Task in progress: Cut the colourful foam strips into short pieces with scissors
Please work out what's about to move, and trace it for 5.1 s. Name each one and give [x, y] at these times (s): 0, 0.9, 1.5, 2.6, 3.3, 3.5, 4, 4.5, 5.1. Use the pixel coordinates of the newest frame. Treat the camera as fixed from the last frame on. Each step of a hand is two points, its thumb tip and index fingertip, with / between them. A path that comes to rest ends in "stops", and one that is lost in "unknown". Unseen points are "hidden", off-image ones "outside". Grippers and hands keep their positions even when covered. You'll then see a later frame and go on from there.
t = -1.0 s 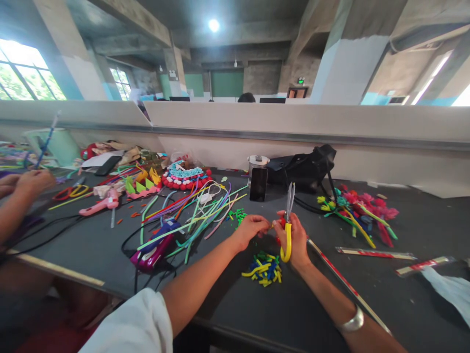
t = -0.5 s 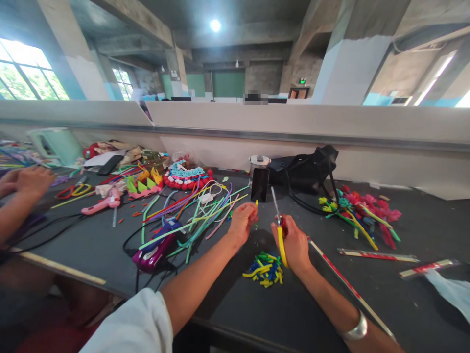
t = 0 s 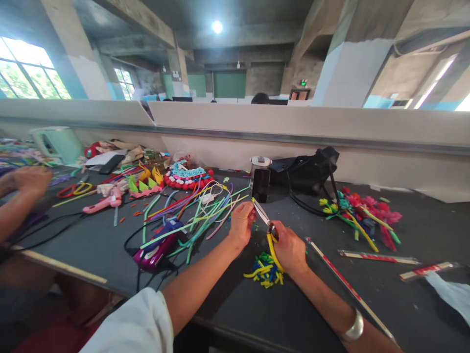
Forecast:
yellow-handled scissors: [270, 229] [271, 229] [287, 225] [284, 226] [271, 229] stops
short yellow strip piece: [253, 201] [254, 202] [273, 222] [266, 211] [254, 201] stops
left hand: [254, 206]/[253, 210] [255, 206]/[253, 210] [270, 225]/[269, 228] [265, 217]/[264, 218] [255, 207]/[254, 209] stops
right hand: [274, 234]/[271, 226] [274, 234]/[272, 228] [277, 223]/[280, 217] [276, 226]/[277, 219] [276, 235]/[272, 224] [276, 234]/[272, 225] [275, 235]/[271, 227] [275, 235]/[272, 227] [271, 237]/[269, 228]

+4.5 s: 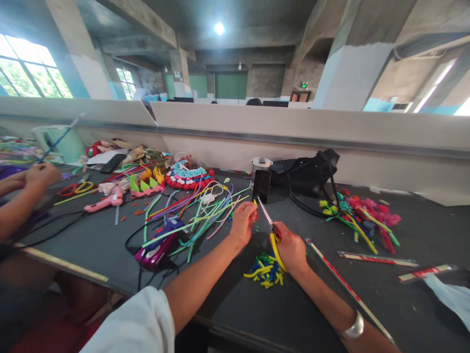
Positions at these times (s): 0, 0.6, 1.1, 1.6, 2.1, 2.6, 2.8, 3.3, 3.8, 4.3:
yellow-handled scissors: [272, 229] [270, 232] [276, 226] [281, 222] [280, 222] [280, 222] [280, 222] [279, 225] [284, 227] [296, 223]
short yellow strip piece: [256, 203] [254, 202] [253, 204] [245, 213] hidden hidden hidden hidden hidden hidden
short yellow strip piece: hidden hidden hidden hidden hidden hidden hidden [273, 237] [272, 235] [282, 231]
left hand: [257, 207]/[255, 211] [255, 206]/[253, 211] [255, 208]/[253, 212] [247, 213]/[245, 217] [249, 228]/[251, 229] [269, 260]/[276, 260] [273, 262]/[278, 264] [273, 243]/[272, 243] [272, 240]/[270, 241] [277, 256]/[280, 251]
right hand: [275, 235]/[273, 228] [272, 238]/[270, 228] [278, 230]/[276, 224] [282, 226]/[281, 220] [281, 226]/[281, 219] [281, 225]/[281, 219] [281, 225]/[280, 219] [278, 227]/[276, 222] [275, 227]/[275, 221] [287, 222]/[288, 217]

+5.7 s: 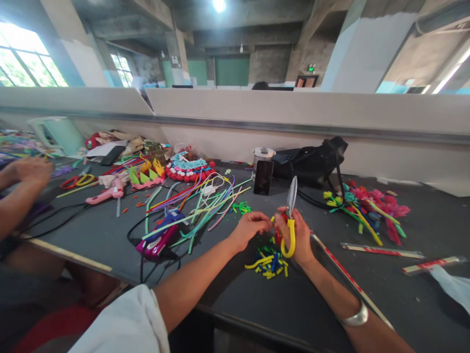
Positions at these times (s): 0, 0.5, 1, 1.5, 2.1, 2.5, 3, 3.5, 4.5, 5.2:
yellow-handled scissors: [289, 219] [282, 224] [280, 221] [272, 225] [270, 225] stops
short yellow strip piece: [272, 220] [264, 209] [252, 197] stops
left hand: [273, 225]/[271, 226] [264, 215]/[263, 214] [253, 203]/[253, 203] stops
right hand: [278, 217]/[280, 212] [271, 225]/[271, 215] [274, 221]/[275, 212] [274, 227]/[271, 219] [273, 228]/[270, 221] [273, 229]/[269, 223] stops

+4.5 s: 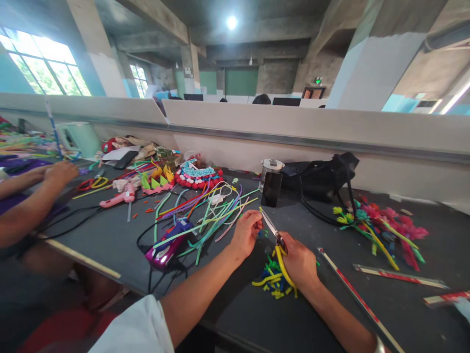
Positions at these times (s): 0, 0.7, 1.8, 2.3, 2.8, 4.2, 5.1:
yellow-handled scissors: [278, 241] [278, 241] [277, 241] [277, 242] [282, 238] [292, 236] [291, 238]
short yellow strip piece: [261, 210] [260, 210] [261, 210] [262, 211] [262, 214] [282, 234] [279, 237]
left hand: [262, 217]/[260, 217] [262, 216]/[260, 217] [263, 217]/[261, 218] [263, 217]/[261, 218] [265, 219]/[263, 221] [280, 240]/[277, 242] [279, 243]/[277, 243]
right hand: [283, 246]/[278, 238] [282, 247]/[277, 239] [282, 247]/[277, 239] [283, 247]/[278, 240] [282, 241]/[281, 238] [285, 236]/[284, 240] [283, 236]/[281, 238]

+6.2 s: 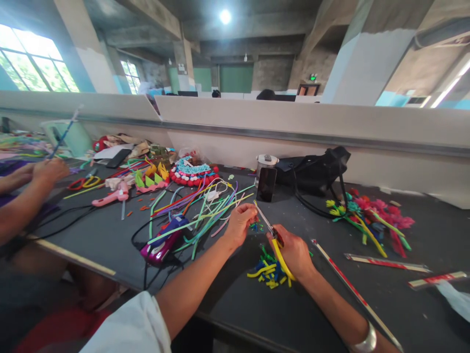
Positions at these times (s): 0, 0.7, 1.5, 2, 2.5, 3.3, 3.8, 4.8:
yellow-handled scissors: [273, 235] [275, 235] [278, 232] [286, 228] [286, 227] [290, 229] [282, 229] [271, 234]
short yellow strip piece: [255, 204] [256, 207] [264, 216] [273, 232] [274, 233] [274, 235] [260, 209] [253, 205]
left hand: [258, 212]/[257, 213] [257, 212]/[256, 212] [265, 222]/[264, 223] [272, 240]/[270, 240] [273, 239]/[272, 240] [274, 236]/[271, 239] [261, 215]/[258, 218] [255, 208]/[252, 214]
right hand: [271, 235]/[271, 236] [271, 235]/[271, 235] [274, 232]/[274, 232] [278, 230]/[279, 223] [279, 230]/[280, 222] [279, 228]/[279, 221] [277, 229]/[278, 224] [275, 238]/[272, 231]

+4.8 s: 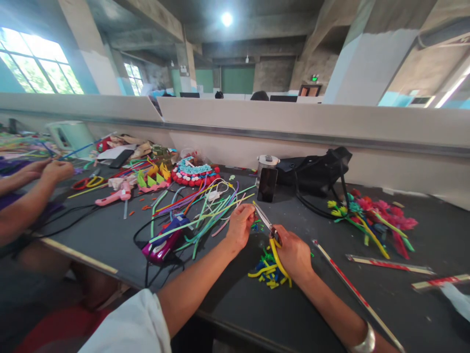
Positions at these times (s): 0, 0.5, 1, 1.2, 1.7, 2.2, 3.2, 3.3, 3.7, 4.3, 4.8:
yellow-handled scissors: [272, 234] [272, 235] [274, 234] [273, 235] [273, 235] [277, 231] [289, 228] [290, 229] [290, 230] [283, 231] [273, 232]
short yellow strip piece: [253, 205] [254, 205] [252, 202] [254, 203] [256, 204] [257, 206] [275, 232] [275, 233] [275, 234] [263, 211] [255, 205]
left hand: [255, 208]/[252, 214] [255, 208]/[253, 213] [253, 206]/[250, 213] [255, 206]/[252, 214] [257, 208]/[253, 216] [258, 210]/[256, 215] [273, 235]/[274, 237] [273, 233]/[274, 236] [274, 234]/[271, 239] [262, 218]/[262, 218] [256, 209]/[253, 215]
right hand: [275, 238]/[273, 231] [276, 240]/[272, 234] [273, 236]/[273, 231] [272, 237]/[272, 231] [273, 238]/[271, 232] [275, 234]/[274, 233] [280, 228]/[281, 221] [281, 228]/[280, 221] [280, 228]/[280, 222] [278, 231]/[278, 224] [278, 238]/[274, 228]

